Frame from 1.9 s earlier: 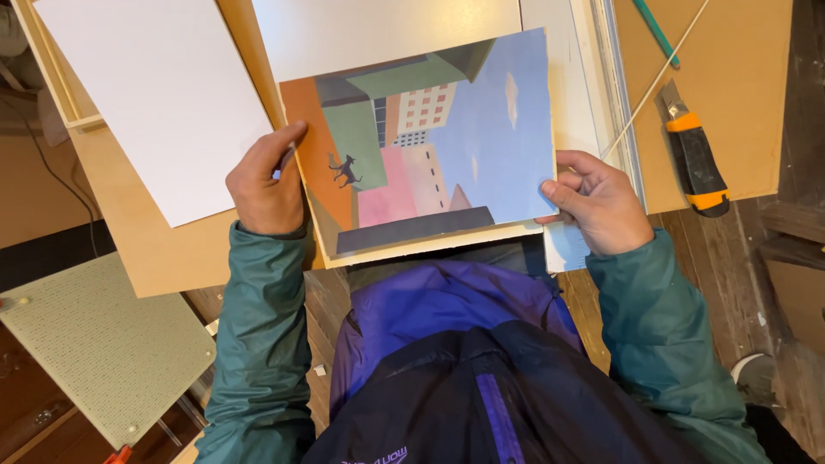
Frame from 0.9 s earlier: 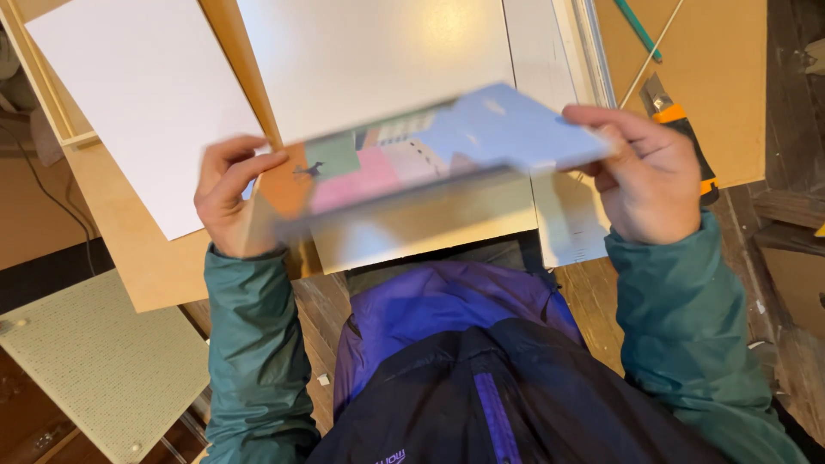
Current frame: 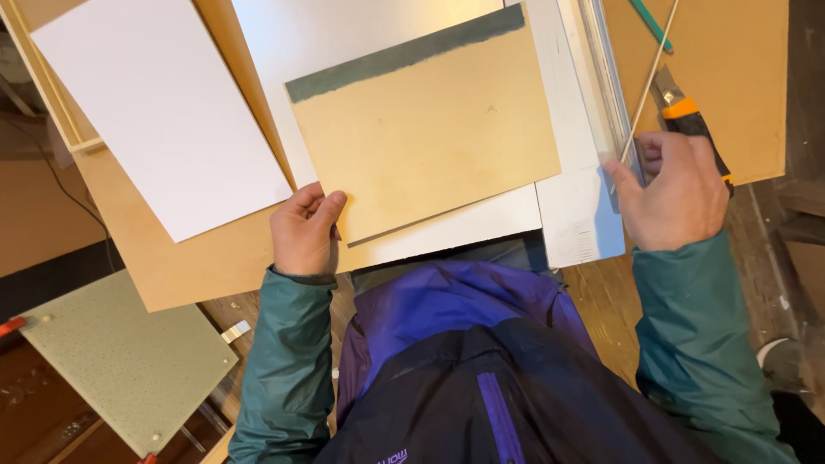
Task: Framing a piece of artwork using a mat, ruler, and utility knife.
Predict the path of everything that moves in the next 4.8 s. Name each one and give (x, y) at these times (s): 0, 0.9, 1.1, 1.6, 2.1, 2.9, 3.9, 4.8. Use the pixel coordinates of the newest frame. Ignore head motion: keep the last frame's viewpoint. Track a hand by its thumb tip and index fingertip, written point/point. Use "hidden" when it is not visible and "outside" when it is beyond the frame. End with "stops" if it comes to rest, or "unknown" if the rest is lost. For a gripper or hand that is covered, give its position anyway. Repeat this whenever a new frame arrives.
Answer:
white mat sheet: (165, 106) (165, 106) (165, 106) (165, 106) (165, 106) (165, 106) (211, 116) (426, 118)
long aluminium ruler: (603, 84) (581, 96) (584, 100) (596, 107) (589, 117) (704, 126) hidden hidden
thin wooden stick: (651, 77) (685, 83) (635, 80) (664, 83) (658, 91) hidden hidden hidden
left hand: (339, 195)/(341, 187) (340, 207)/(324, 184) (341, 196)/(327, 176) (470, 135)/(466, 88) (430, 145)/(421, 101) (331, 203)/(310, 177) (187, 212)/(136, 198) (314, 144)/(294, 112)
right hand: (609, 168)/(648, 147) (584, 194)/(588, 190) (564, 205)/(575, 195) (566, 209)/(577, 195) (571, 208)/(578, 196) (680, 126)/(682, 117) (283, 134)/(292, 69) (535, 128)/(551, 95)

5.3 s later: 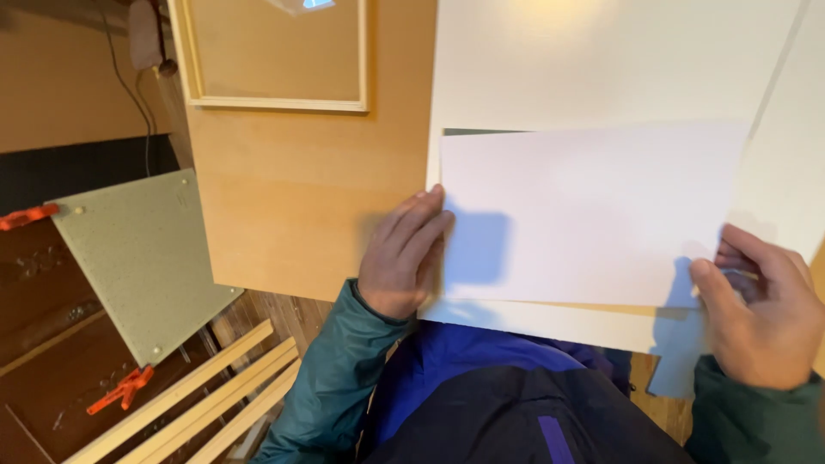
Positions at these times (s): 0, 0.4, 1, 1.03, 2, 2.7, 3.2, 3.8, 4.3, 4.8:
white mat sheet: (583, 217) (580, 204) (568, 205) (568, 203) (573, 194) (574, 194) (577, 193) (568, 201) (570, 204) (568, 218)
left hand: (437, 239)/(444, 210) (435, 233)/(442, 200) (422, 230)/(434, 195) (421, 231)/(433, 196) (421, 229)/(433, 193) (410, 237)/(414, 208) (409, 241)/(411, 210) (406, 243)/(409, 209) (410, 242)/(415, 210) (417, 235)/(426, 196)
right hand: (696, 268)/(732, 234) (699, 263)/(724, 244) (682, 267)/(704, 249) (679, 268)/(703, 248) (681, 270)/(700, 247) (695, 252)/(710, 224) (700, 254)/(713, 222) (689, 262)/(698, 237) (685, 272)/(692, 249) (673, 302)/(690, 283)

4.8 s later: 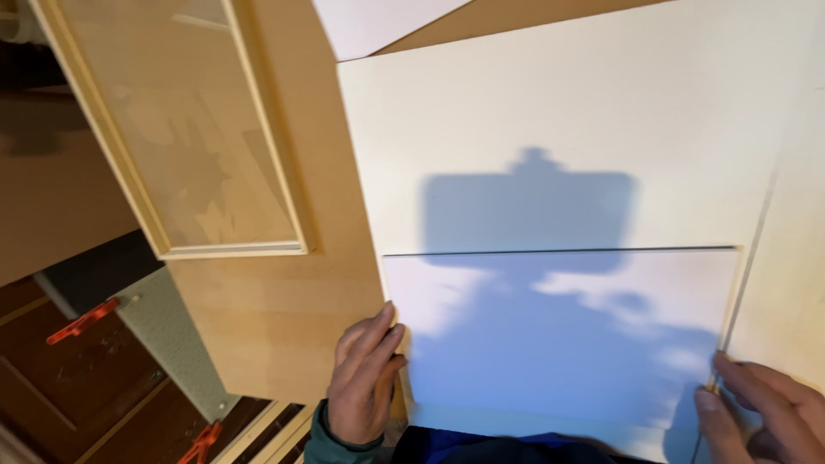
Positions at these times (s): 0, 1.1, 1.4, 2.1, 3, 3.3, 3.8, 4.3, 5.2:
white mat sheet: (554, 335) (548, 340) (541, 322) (557, 322) (558, 331) (558, 331) (561, 337) (543, 344) (541, 337)
right hand: (705, 395)/(726, 370) (702, 408)/(725, 379) (716, 398)/(731, 360) (751, 404)/(724, 357) (748, 400)/(712, 359) (746, 398)/(713, 358) (744, 422)/(713, 373) (738, 431)/(707, 371) (734, 422)/(713, 373)

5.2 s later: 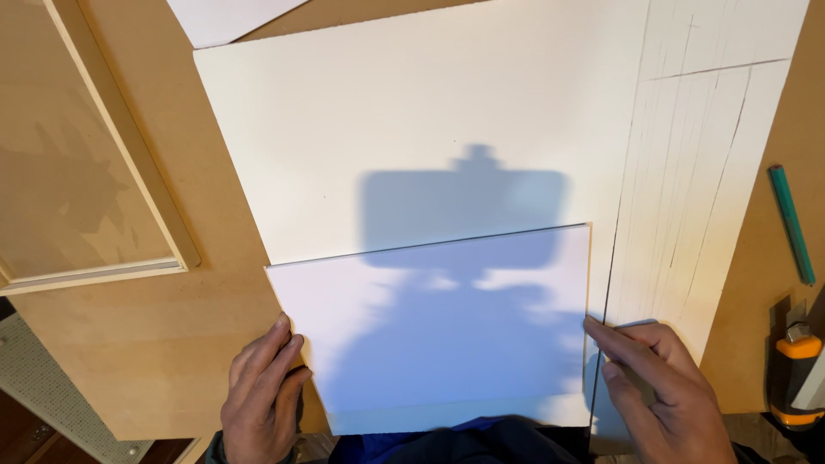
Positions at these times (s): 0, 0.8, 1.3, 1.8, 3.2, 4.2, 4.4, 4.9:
white mat sheet: (445, 325) (444, 324) (441, 321) (439, 321) (444, 288) (448, 290) (473, 333) (487, 317)
left hand: (306, 371)/(298, 338) (308, 372)/(299, 338) (308, 370)/(300, 336) (308, 368)/(300, 333) (304, 326)/(291, 298) (309, 325)/(298, 296) unknown
right hand: (612, 372)/(593, 331) (589, 351)/(589, 321) (589, 345)/(591, 317) (587, 344)/(589, 317) (607, 327)/(611, 311) (611, 326)/(617, 309) (632, 321)/(644, 307) (655, 305)/(655, 289)

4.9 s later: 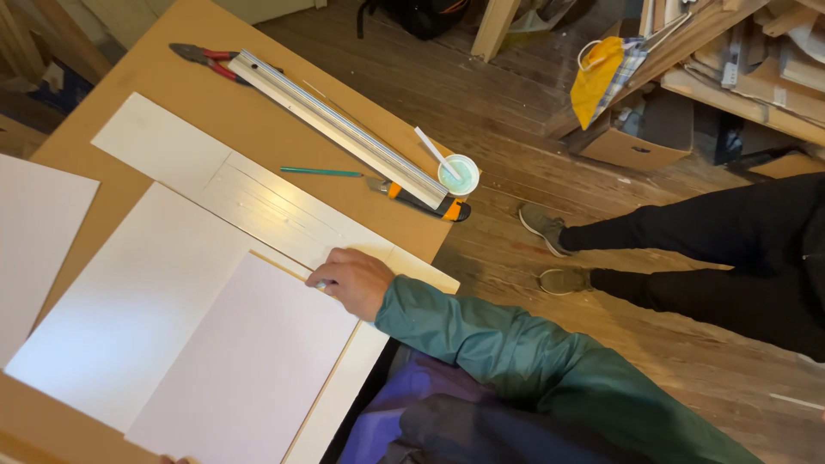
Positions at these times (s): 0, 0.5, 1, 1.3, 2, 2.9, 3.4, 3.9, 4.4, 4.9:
white mat sheet: (242, 370) (229, 381) (246, 392) (267, 402) (291, 419) (324, 414) (322, 417) (292, 422) (271, 432) (273, 427)
right hand: (327, 292)/(312, 286) (318, 297)/(303, 293) (335, 323)/(317, 313) (352, 347)/(340, 333) (386, 342)/(386, 337) (441, 326)/(443, 320) (436, 331)/(435, 322) (390, 340)/(390, 335) (345, 348)/(336, 336) (343, 346)/(331, 334)

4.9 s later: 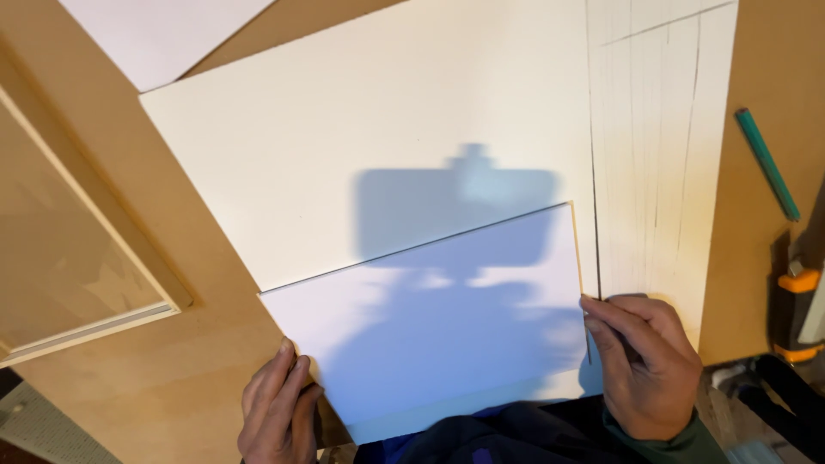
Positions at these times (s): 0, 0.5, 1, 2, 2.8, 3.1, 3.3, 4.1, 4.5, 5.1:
white mat sheet: (445, 322) (442, 319) (441, 318) (436, 317) (449, 325) (457, 323) (466, 322) (433, 309) (435, 308) (426, 321)
left hand: (313, 385)/(303, 358) (314, 383)/(304, 356) (314, 385)/(302, 357) (313, 383)/(302, 354) (317, 391)/(297, 363) (318, 391)/(296, 361) (320, 394)/(300, 362) (385, 390)/(323, 355) (411, 373)/(396, 338) (504, 358)/(513, 280)
right hand: (591, 322)/(590, 297) (588, 319)/(587, 298) (590, 318)/(588, 300) (590, 318)/(589, 297) (593, 332)/(594, 310) (607, 327)/(606, 316) (614, 320)/(616, 312) (588, 313)/(586, 292) (588, 312)/(585, 298) (716, 256)/(722, 242)

